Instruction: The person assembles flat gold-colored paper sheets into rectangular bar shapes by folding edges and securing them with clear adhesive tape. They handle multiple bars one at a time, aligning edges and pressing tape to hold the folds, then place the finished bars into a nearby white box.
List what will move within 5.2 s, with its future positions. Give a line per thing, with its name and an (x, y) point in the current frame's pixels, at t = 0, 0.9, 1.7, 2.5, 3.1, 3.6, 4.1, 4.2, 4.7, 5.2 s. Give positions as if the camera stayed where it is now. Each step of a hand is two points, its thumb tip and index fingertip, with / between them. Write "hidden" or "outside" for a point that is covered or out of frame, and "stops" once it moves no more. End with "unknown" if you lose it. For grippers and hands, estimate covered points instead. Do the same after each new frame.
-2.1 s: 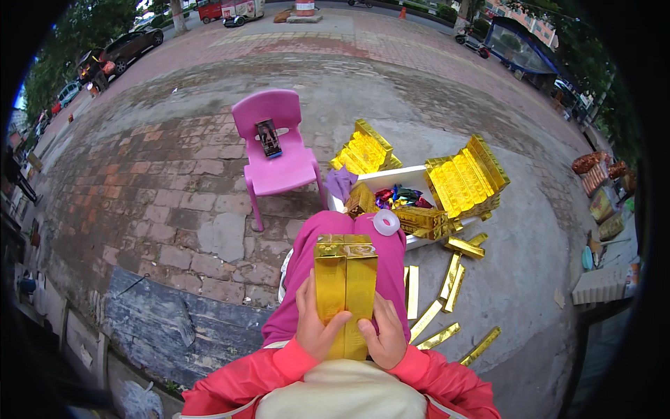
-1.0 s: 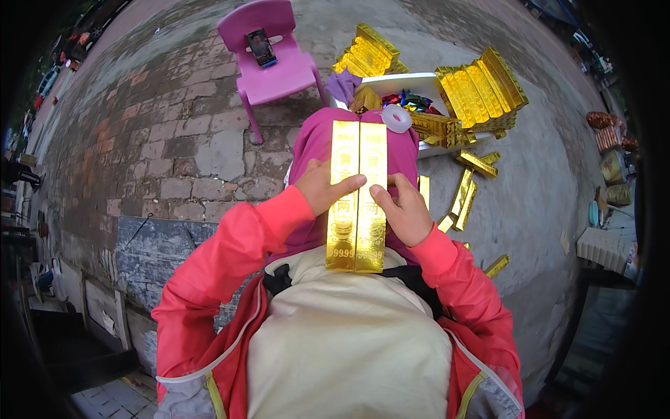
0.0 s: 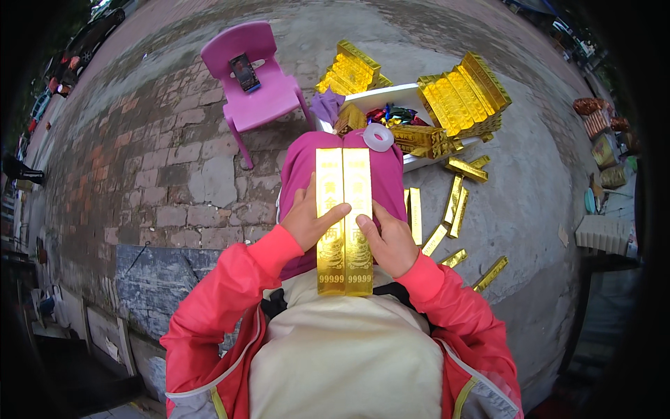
roll of clear tape: (378, 137) (378, 137) (378, 137) (380, 143) (410, 144) (404, 174) (400, 176) (399, 176) (393, 178) (389, 181)
left hand: (348, 211)/(333, 175) (349, 211)/(336, 181) (339, 198)/(311, 173) (338, 152)/(327, 129) (292, 148)/(288, 152) (301, 176)/(299, 180) (300, 177)/(298, 182) (301, 178)/(298, 182) (310, 183)/(309, 188) (317, 183)/(316, 191)
right hand: (360, 217)/(363, 201) (359, 216)/(365, 200) (384, 179)/(392, 160) (402, 144)/(397, 115) (400, 140)/(406, 133) (387, 172)/(397, 165) (382, 175)/(394, 167) (382, 175)/(393, 167) (377, 179)/(385, 172) (373, 180)/(380, 175)

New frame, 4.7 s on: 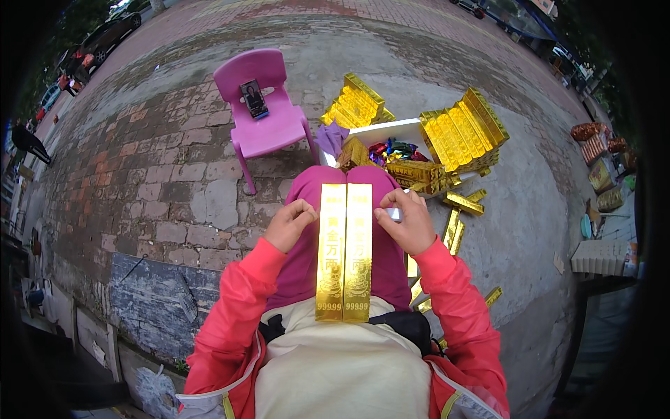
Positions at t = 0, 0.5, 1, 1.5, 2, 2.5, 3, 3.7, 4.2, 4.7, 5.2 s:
bundle of gold paper bars: (344, 252) (344, 253) (346, 252) (345, 253) (345, 256) (344, 254) (341, 254) (339, 256) (329, 259) (323, 264) (324, 266)
roll of clear tape: (393, 214) (388, 216) (389, 215) (385, 211) (387, 219) (386, 221) (385, 220) (396, 232) (359, 233) (355, 230) (375, 223)
left hand: (313, 214)/(312, 219) (319, 215)/(318, 223) (321, 206)/(317, 203) (341, 214)/(341, 175) (342, 224)/(348, 188) (350, 207)/(351, 191) (345, 209)/(347, 205) (329, 212)/(334, 207) (311, 212)/(320, 205) (306, 216)/(314, 206) (303, 216)/(312, 205)
right hand: (377, 214)/(385, 208) (373, 214)/(380, 210) (374, 214)/(381, 210) (371, 216)/(366, 183) (374, 229)/(366, 196) (373, 230)/(365, 195) (370, 227)/(367, 202) (376, 239)/(382, 229) (346, 237)/(353, 224) (353, 244)/(354, 221) (378, 232)/(371, 217)

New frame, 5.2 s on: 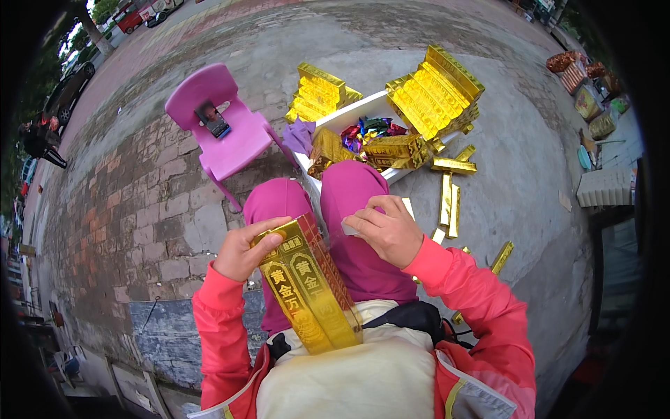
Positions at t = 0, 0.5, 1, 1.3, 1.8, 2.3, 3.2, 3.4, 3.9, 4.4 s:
bundle of gold paper bars: (308, 286) (308, 285) (306, 286) (306, 286) (310, 286) (306, 285) (331, 280) (331, 281) (323, 268) (326, 254)
roll of clear tape: (353, 226) (329, 236) (330, 236) (330, 236) (330, 236) (326, 234) (373, 235) (371, 236) (365, 232) (360, 208)
left hand: (278, 237)/(286, 222) (279, 237)/(287, 222) (279, 235)/(286, 220) (287, 231)/(295, 217) (286, 230)/(294, 217) (275, 237)/(284, 219) (287, 232)/(319, 202) (280, 226)/(299, 190) (314, 218)/(315, 192) (241, 205)/(275, 180)
right hand: (360, 232)/(348, 220) (339, 243)/(324, 230) (325, 314)/(317, 249) (311, 329)/(306, 263) (330, 309)/(327, 256) (327, 260)/(300, 276) (347, 277)/(321, 266) (342, 278)/(318, 266) (325, 275)/(324, 233) (325, 254)/(324, 213)

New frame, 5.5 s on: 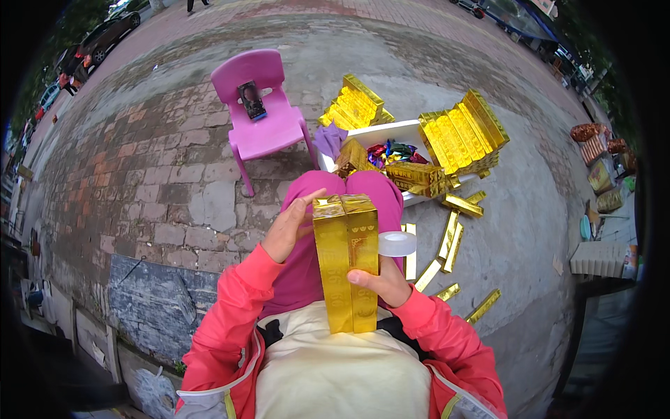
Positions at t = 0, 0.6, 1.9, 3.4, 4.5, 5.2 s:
bundle of gold paper bars: (348, 264) (348, 270) (346, 271) (321, 266) (321, 268) (346, 253)
roll of clear tape: (397, 244) (392, 241) (399, 233) (352, 222) (347, 243) (327, 267)
left hand: (305, 200)/(318, 187) (373, 218)/(363, 194) (366, 220)/(360, 197) (320, 218)/(331, 191) (295, 191)/(329, 186) (336, 222)/(349, 183)
right hand: (349, 276)/(344, 242) (356, 265)/(356, 234) (378, 241)/(406, 219) (360, 263)/(326, 251) (344, 272)/(317, 254) (345, 272)/(349, 226)

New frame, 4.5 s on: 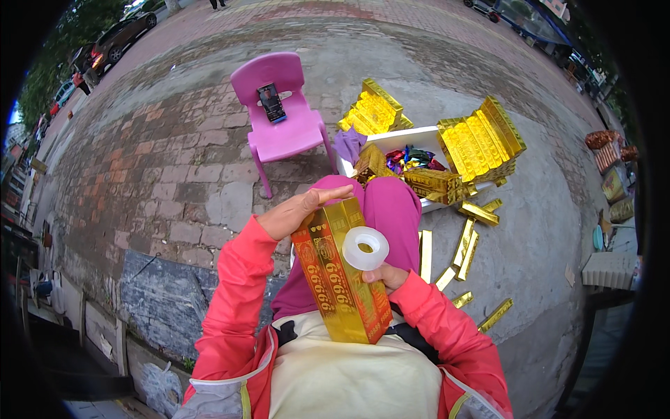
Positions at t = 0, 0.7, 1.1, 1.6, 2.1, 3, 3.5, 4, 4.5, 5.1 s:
bundle of gold paper bars: (339, 272) (364, 258) (358, 258) (343, 269) (346, 273) (345, 273) (343, 274) (341, 274) (343, 274) (337, 269)
roll of clear tape: (365, 248) (344, 272) (338, 260) (326, 267) (330, 267) (409, 246) (398, 240) (392, 226) (379, 225) (365, 220)
left hand: (317, 196)/(349, 192) (356, 228)/(369, 189) (356, 211)/(372, 184) (360, 210)/(363, 196) (374, 214)/(377, 201) (366, 222)/(377, 212) (361, 225)/(373, 211) (345, 238)/(361, 215) (349, 239)/(366, 215) (357, 209)/(369, 203)
right hand: (361, 277)/(335, 258) (362, 277)/(367, 231) unknown

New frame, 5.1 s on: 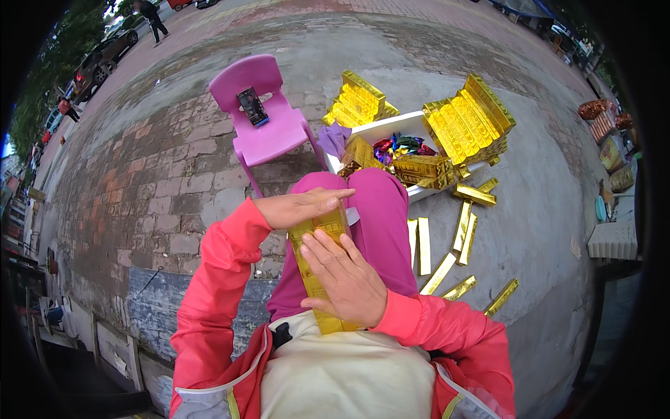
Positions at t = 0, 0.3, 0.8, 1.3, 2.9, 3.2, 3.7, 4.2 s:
bundle of gold paper bars: (323, 267) (328, 270) (320, 270) (320, 270) (313, 261) (312, 267) stops
roll of clear tape: (352, 216) (352, 216) (352, 216) (352, 216) (365, 271) (335, 287) (298, 275) (331, 267)
left hand: (335, 205)/(351, 197) (343, 204)/(356, 194) (330, 213)/(346, 194) (326, 223)/(341, 196) (309, 272)/(292, 173) (297, 293)/(327, 198) (275, 285)/(300, 202) (303, 279)/(319, 199)
right hand: (308, 295)/(309, 246) (313, 302)/(320, 242) (332, 309)/(330, 245) (352, 263)/(347, 227) (320, 283)/(348, 226) (307, 293)/(340, 227) (321, 286)/(338, 227) (327, 280)/(323, 254)

